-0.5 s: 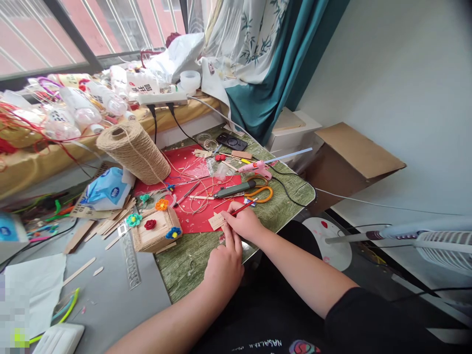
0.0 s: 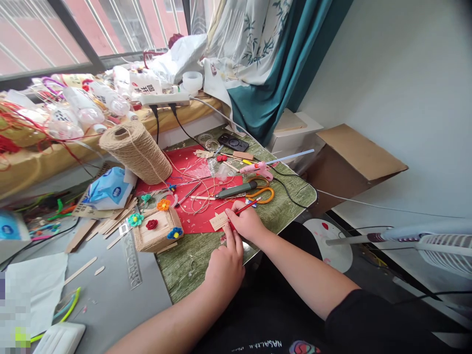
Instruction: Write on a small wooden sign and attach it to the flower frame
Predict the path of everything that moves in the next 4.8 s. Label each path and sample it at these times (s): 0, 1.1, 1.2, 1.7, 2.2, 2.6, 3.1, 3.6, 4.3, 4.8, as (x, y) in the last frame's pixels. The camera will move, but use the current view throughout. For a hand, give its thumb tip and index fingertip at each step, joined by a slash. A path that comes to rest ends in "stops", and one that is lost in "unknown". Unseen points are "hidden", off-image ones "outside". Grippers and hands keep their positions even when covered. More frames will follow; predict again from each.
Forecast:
red pencil: (248, 205) (246, 206) (245, 208) (244, 207) (246, 205) (249, 204) (244, 210) (261, 203) (272, 223) (252, 217)
left hand: (241, 264)/(236, 231) (241, 264)/(236, 231) (241, 264)/(236, 231) (241, 264)/(237, 230) (241, 265)/(236, 231) (241, 265)/(236, 231) (239, 263)/(236, 231) (240, 264)/(236, 232) (260, 284)/(257, 281) (249, 267)/(243, 259)
right hand: (227, 210)/(233, 217) (226, 209)/(231, 216) (225, 210)/(230, 217) (224, 211)/(229, 217) (227, 209)/(231, 215) (229, 208)/(234, 215) (224, 214)/(229, 220) (240, 199)/(242, 206) (250, 220)/(251, 222) (233, 219)/(235, 219)

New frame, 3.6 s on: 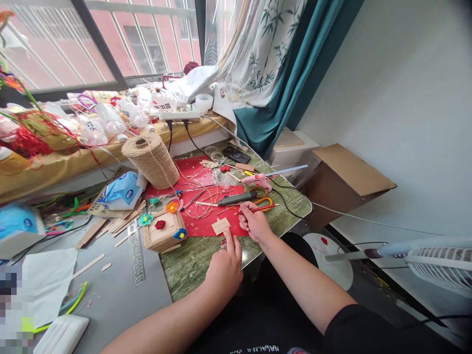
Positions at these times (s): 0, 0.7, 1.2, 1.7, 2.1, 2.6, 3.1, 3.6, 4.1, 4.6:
red pencil: (260, 209) (270, 228) (252, 222) (243, 222) (242, 221) (243, 223) (241, 223) (238, 219) stops
left hand: (239, 268)/(236, 237) (257, 286)/(254, 283) (247, 271)/(242, 263) (248, 270)/(243, 265) (249, 269)/(244, 264) (249, 269)/(243, 264) (250, 269)/(243, 264) (250, 267)/(244, 263) stops
right hand: (242, 205)/(243, 212) (250, 225)/(251, 227) (234, 223)/(236, 223) (228, 221)/(232, 227) (228, 220)/(232, 227) (226, 225)/(230, 229) (225, 225)/(230, 230) (219, 222)/(227, 226) stops

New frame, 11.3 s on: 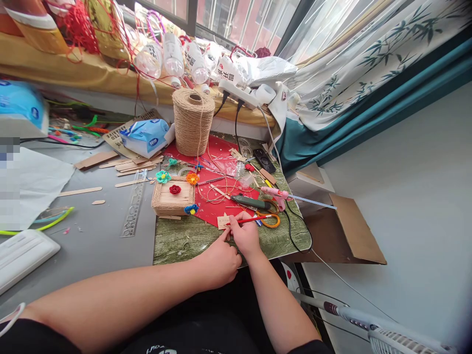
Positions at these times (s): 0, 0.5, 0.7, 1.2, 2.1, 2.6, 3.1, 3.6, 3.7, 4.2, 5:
red pencil: (250, 219) (250, 219) (251, 219) (252, 221) (258, 239) (256, 244) (245, 247) (237, 246) stops
blue and white eraser: (259, 222) (259, 222) (259, 222) (259, 222) (258, 221) (254, 224) (231, 224) hidden hidden hidden hidden
right hand: (231, 215)/(234, 224) (232, 215)/(235, 223) (232, 215)/(235, 223) (234, 215)/(237, 223) (257, 222)/(255, 217) (253, 225)/(250, 220) (232, 225)/(226, 224) (223, 226)/(220, 226) stops

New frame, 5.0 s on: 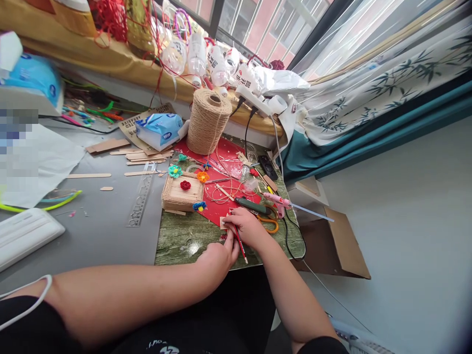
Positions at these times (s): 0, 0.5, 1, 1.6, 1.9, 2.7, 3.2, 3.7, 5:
red pencil: (240, 244) (242, 245) (246, 245) (254, 246) (248, 241) (245, 247) (247, 249) (250, 249) (272, 254)
small wooden sign: (224, 223) (224, 223) (226, 223) (227, 222) (227, 224) (227, 224) (227, 224) (240, 220) (245, 217)
blue and white eraser: hidden hidden (234, 224) (236, 218) (249, 221) hidden hidden hidden (264, 225)
left hand: (224, 257)/(237, 239) (223, 258)/(237, 241) (224, 258)/(237, 240) (224, 258)/(238, 240) (222, 259)/(236, 241) (221, 260)/(236, 242) (231, 275)/(236, 238) (242, 257)/(244, 245) (249, 227)/(243, 232)
right hand: (227, 223)/(223, 224) (227, 224)/(223, 225) (236, 224)/(230, 221) (241, 220)/(238, 216) (250, 222)/(248, 216) (240, 231)/(235, 222) (237, 231)/(236, 224) (247, 230)/(247, 225) (266, 232)/(261, 222)

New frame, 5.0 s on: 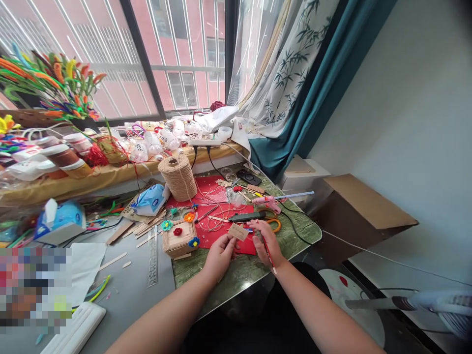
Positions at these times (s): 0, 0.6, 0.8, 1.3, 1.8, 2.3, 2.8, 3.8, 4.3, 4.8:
red pencil: (268, 253) (279, 252) (277, 238) (198, 209) (193, 213) (194, 216) (193, 212) (196, 207) (196, 205) (194, 213)
small wooden sign: (237, 232) (248, 241) (245, 230) (172, 211) (171, 215) (172, 217) (172, 215) (175, 213) (177, 212) (173, 218)
left hand: (237, 239)/(239, 246) (234, 254)/(233, 251) (170, 234)/(175, 231) (169, 251)/(159, 217) (170, 262)/(162, 219) stops
right hand: (254, 236)/(248, 230) (254, 236)/(253, 236) (249, 226)/(250, 226) (174, 206)/(180, 204) (172, 211)/(178, 208) (174, 214)/(178, 213) (173, 211)/(178, 209) (174, 209)/(181, 207) (176, 208)/(183, 207) (174, 215)/(180, 213)

